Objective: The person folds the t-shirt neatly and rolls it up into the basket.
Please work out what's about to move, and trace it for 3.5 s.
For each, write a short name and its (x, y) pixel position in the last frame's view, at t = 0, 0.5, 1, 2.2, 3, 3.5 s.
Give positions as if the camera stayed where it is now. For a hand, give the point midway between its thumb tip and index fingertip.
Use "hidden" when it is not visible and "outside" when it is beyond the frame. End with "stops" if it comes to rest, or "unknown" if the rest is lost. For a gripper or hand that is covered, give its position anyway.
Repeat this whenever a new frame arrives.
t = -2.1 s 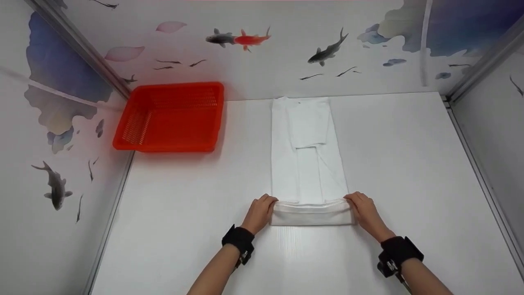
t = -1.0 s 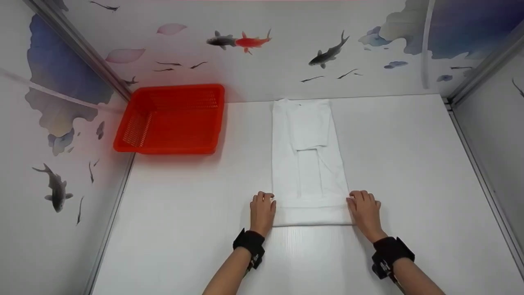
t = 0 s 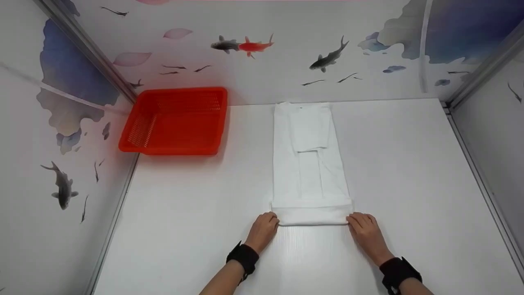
white t-shirt: (309, 166) (311, 177) (310, 169) stops
left hand: (281, 221) (278, 232) (279, 208) (279, 186) (281, 195) (284, 213)
right hand: (351, 220) (353, 233) (354, 213) (345, 187) (346, 198) (346, 215)

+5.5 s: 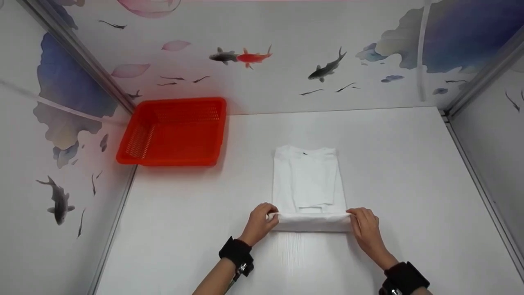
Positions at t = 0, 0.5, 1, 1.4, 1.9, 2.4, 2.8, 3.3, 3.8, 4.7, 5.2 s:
left hand: (281, 214) (282, 198) (283, 197) (281, 196) (282, 215) (283, 224) (282, 222) (284, 227) (282, 196) (282, 185) (281, 188)

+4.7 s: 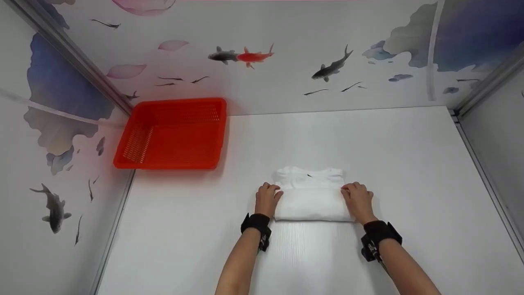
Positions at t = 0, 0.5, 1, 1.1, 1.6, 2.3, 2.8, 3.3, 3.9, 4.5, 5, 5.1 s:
white t-shirt: (312, 195) (312, 195) (313, 195) (312, 195) (313, 195) (314, 210) (312, 198) (311, 195) (312, 194) (313, 195) (308, 190) (303, 186)
left hand: (285, 190) (283, 193) (286, 216) (285, 217) (284, 212) (284, 217) (283, 183) (283, 182) (282, 188) (286, 190) (279, 184) (273, 180)
right hand: (345, 190) (350, 194) (348, 216) (348, 215) (350, 214) (356, 217) (351, 183) (346, 177) (351, 181) (345, 193) (342, 188) (337, 184)

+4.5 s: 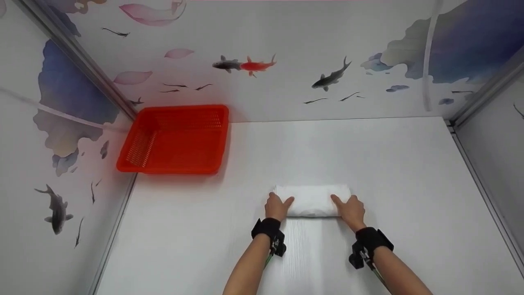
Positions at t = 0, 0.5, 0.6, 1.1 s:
white t-shirt: (312, 201) (307, 196) (302, 192) (257, 164)
left hand: (286, 195) (278, 189) (273, 185) (226, 159)
right hand: (344, 199) (341, 194) (336, 190) (291, 166)

